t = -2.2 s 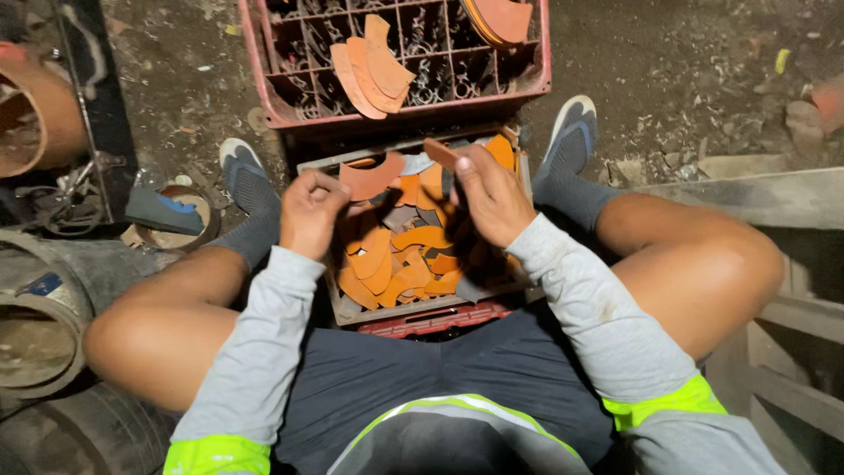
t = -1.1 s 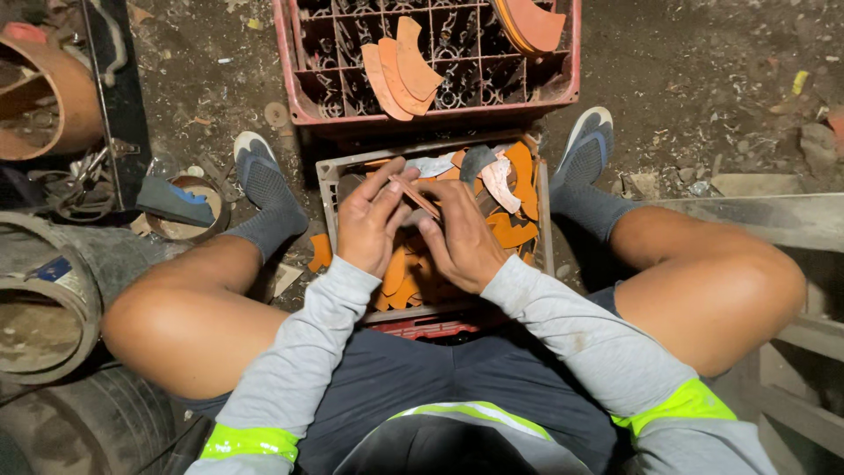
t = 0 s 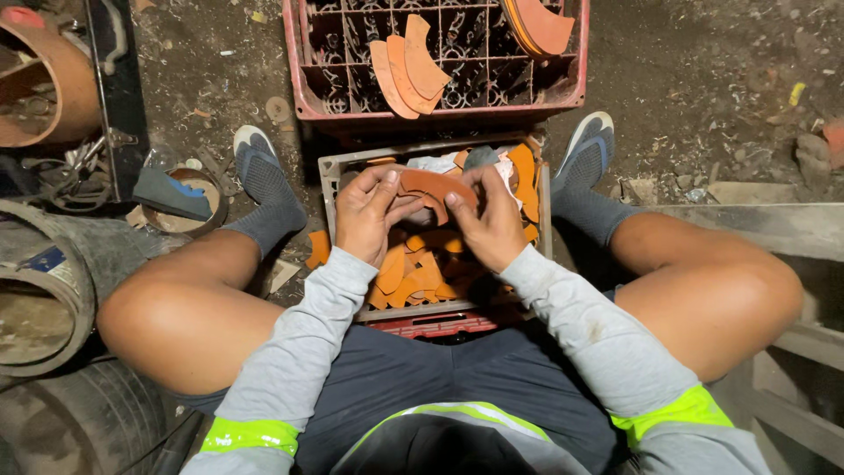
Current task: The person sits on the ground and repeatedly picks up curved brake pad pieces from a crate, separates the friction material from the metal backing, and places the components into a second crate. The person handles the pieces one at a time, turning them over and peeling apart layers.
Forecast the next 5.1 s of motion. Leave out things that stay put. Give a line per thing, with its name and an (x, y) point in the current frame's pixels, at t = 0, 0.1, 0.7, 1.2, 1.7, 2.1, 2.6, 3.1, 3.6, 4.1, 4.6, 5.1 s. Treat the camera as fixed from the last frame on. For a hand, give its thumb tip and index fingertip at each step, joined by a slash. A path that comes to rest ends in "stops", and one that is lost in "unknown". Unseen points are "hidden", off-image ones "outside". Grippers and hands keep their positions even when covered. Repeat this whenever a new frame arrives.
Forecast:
curved reddish-orange pad: (433, 187) (431, 189) (410, 200) (433, 177) (459, 200) (458, 197) (470, 209) (442, 191) (424, 192) (419, 198) (552, 17) (549, 23)
curved reddish-orange pad: hidden hidden hidden hidden hidden hidden (402, 202) (422, 203) hidden hidden hidden hidden
left hand: (390, 176)/(403, 175) (391, 173)/(407, 171) (384, 175)/(399, 153) (370, 160)/(370, 136) (382, 215)/(383, 208) (376, 239)/(386, 195) (381, 211)/(390, 196) (395, 174)/(402, 183) (412, 178)/(414, 160) (403, 176)/(412, 157) (414, 187)/(412, 160) (410, 192)/(414, 187)
right hand: (452, 197)/(462, 181) (445, 205)/(456, 192) (422, 242)/(428, 209) (449, 221)/(450, 195) (470, 225)/(475, 199) (474, 223)/(479, 197) (489, 212)/(492, 190) (459, 198)/(465, 190) (430, 220)/(433, 195) (425, 234)/(428, 202) (557, 63)/(576, 38) (559, 58)/(566, 27)

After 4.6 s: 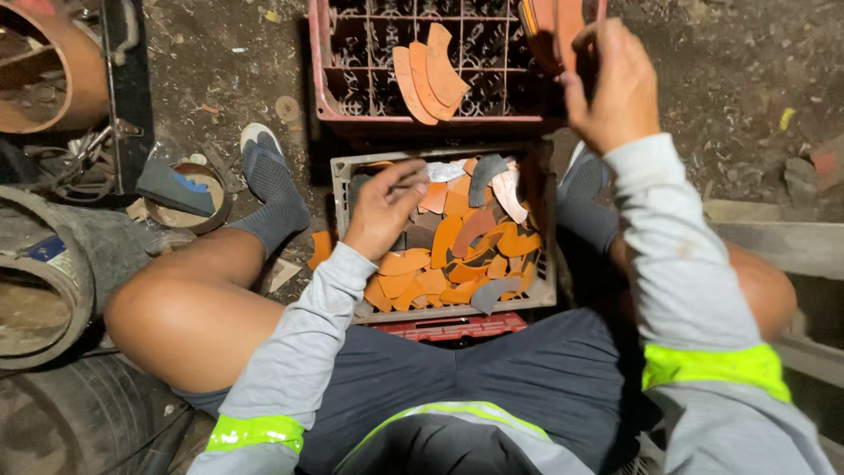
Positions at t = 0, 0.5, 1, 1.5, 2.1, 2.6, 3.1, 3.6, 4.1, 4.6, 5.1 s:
curved reddish-orange pad: (472, 231) (472, 231) (476, 218) (480, 205) (479, 212) (483, 207) (484, 199) (452, 205) (437, 206) (428, 206) (533, 77)
curved reddish-orange pad: hidden hidden hidden hidden hidden (387, 206) (406, 208) (438, 210) hidden hidden hidden
left hand: (423, 192)/(421, 164) (418, 196)/(422, 191) (423, 240)/(417, 240) (367, 202)/(371, 190) (379, 214)/(369, 198) (386, 218)/(362, 189) (397, 207)/(393, 179) (413, 182)/(432, 199) (409, 178)/(419, 172) (404, 177)/(417, 164) (416, 181)/(424, 167)
right hand: (570, 77)/(591, 54) (572, 72)/(582, 43) (480, 228)/(466, 213) (499, 215)/(497, 192) (493, 220)/(492, 193) (495, 217)/(498, 194) (492, 207)/(497, 195) (465, 215)/(466, 195) (447, 229)/(457, 213) (435, 242)/(444, 215) (534, 125)/(547, 98)

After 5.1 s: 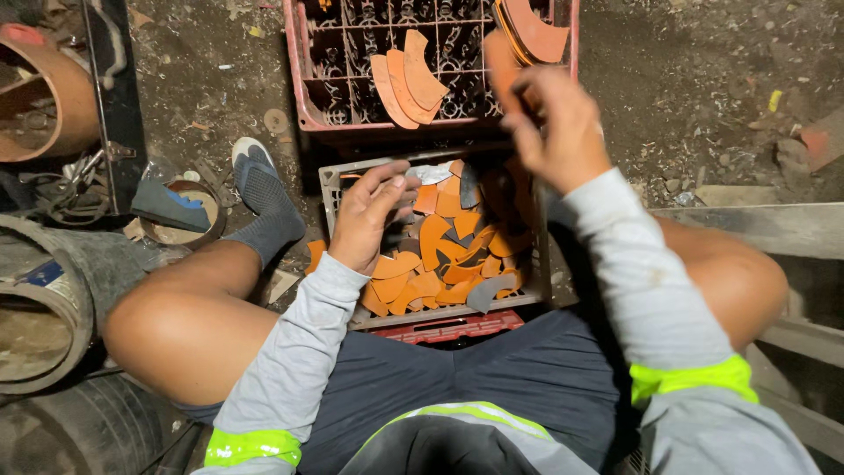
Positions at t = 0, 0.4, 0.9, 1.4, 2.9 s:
stack of curved orange pads: (534, 29) (534, 29) (541, 44) (523, 19) (376, 202)
curved reddish-orange pad: (502, 73) (532, 25) hidden hidden hidden
left hand: (399, 182)/(407, 168) (399, 187)/(406, 177) (378, 181)/(384, 172) (399, 193)/(401, 183) (342, 162)/(358, 153)
right hand: (510, 121)/(520, 93) (548, 59)/(554, 17) (567, 55)/(588, 18) (516, 71)/(547, 25) (379, 236)/(391, 173)

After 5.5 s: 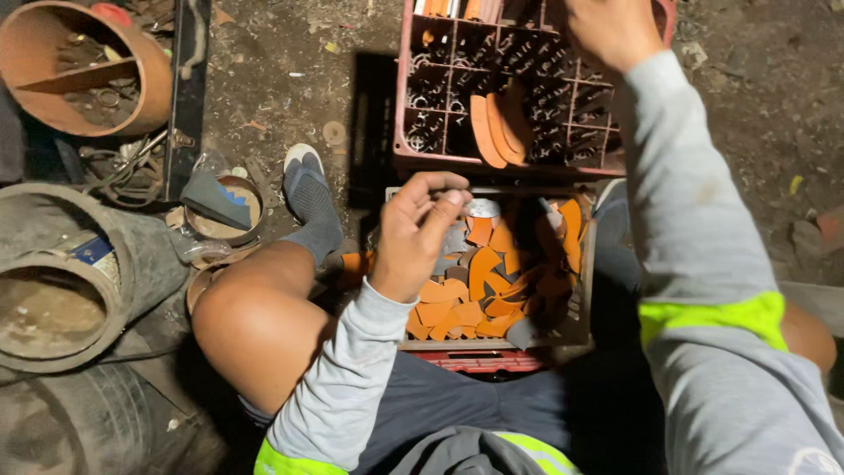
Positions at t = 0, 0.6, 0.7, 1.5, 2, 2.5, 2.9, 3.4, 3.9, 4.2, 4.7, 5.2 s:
bunch of orange and black curved pads: hidden hidden hidden hidden hidden hidden hidden hidden (494, 220) (547, 239) (570, 215) (537, 243)
left hand: (457, 197)/(463, 185) (483, 269)/(481, 258) (471, 259)/(471, 249) (458, 222)/(444, 198) (473, 239)/(466, 224) (467, 226)/(474, 205) (434, 198)/(433, 184) (423, 213)/(434, 195) (482, 239)/(478, 219) (462, 211)/(455, 205) (450, 216)/(449, 207) (505, 232)/(514, 222)
right hand: (572, 18)/(580, 18) (610, 249)/(615, 235) (603, 247)/(605, 232) (578, 249)/(586, 233) (578, 249)/(586, 231) (555, 262)/(553, 229) (556, 252)/(555, 226) (549, 261)/(549, 241) (554, 255)/(556, 221) (558, 245)/(564, 227) (593, 225)/(593, 220) (547, 256)/(547, 236)

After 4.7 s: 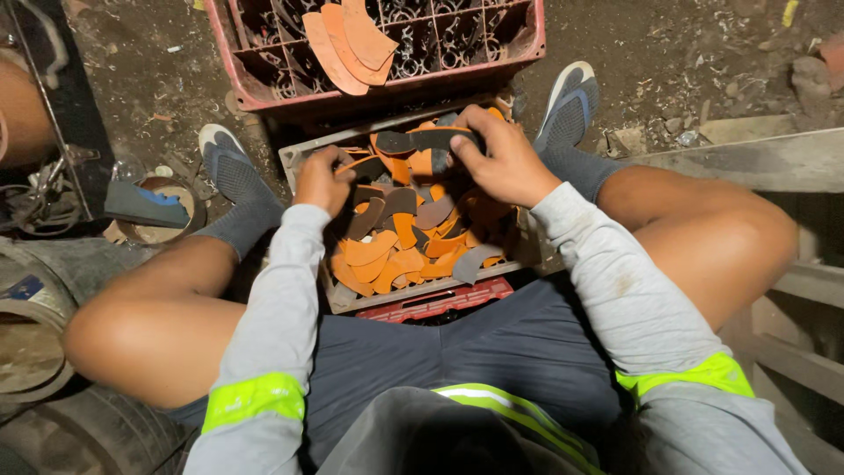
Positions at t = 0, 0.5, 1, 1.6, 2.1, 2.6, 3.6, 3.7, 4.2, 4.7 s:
bunch of orange and black curved pads: (433, 137) (398, 178) (377, 190) (220, 174) (321, 207) (364, 209) (380, 180) (377, 188) (370, 196) (350, 204)
left hand: (349, 172)/(345, 163) (357, 177)/(374, 162) (346, 163)/(360, 144) (181, 144)/(199, 121) (301, 157)/(316, 147) (347, 162)/(358, 159) (362, 165)/(370, 144) (365, 167)/(372, 145) (351, 162)/(356, 146) (343, 164)/(344, 147)
right hand: (457, 141)/(461, 135) (408, 190)/(405, 168) (390, 216)/(387, 184) (465, 143)/(471, 126) (452, 156)/(427, 134) (467, 140)/(440, 119) (392, 212)/(393, 193) (391, 218)/(394, 191) (406, 203)/(408, 185) (414, 153)/(408, 134)

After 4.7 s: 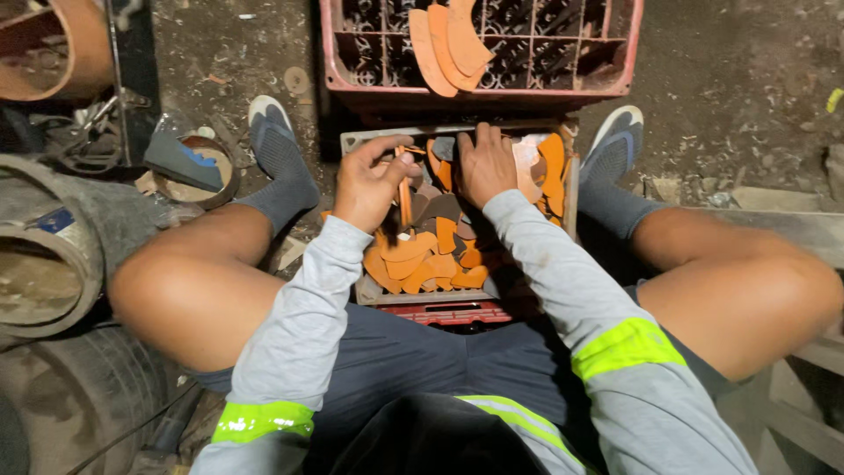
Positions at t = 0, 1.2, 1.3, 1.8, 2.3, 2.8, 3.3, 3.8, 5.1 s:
bunch of orange and black curved pads: (405, 198) (435, 192) (403, 171) (423, 198) (409, 171) (289, 146) (400, 207) (446, 216) (453, 213)
curved orange pad: hidden hidden hidden hidden hidden hidden (431, 217) (461, 193) hidden
left hand: (407, 158)/(410, 141) (421, 156)/(426, 141) (394, 142)/(397, 125) (419, 163)/(425, 149) (399, 144)/(402, 115) (246, 113)/(247, 89) (402, 174)/(411, 154) (441, 175)/(451, 159) (442, 173)/(441, 170)
right hand: (468, 159)/(466, 139) (489, 192)/(484, 162) (522, 164)/(515, 144) (496, 177)/(502, 160) (423, 188)/(425, 165) (371, 177)/(369, 160) (440, 180)/(443, 165) (465, 223)/(466, 192) (498, 187)/(490, 191)

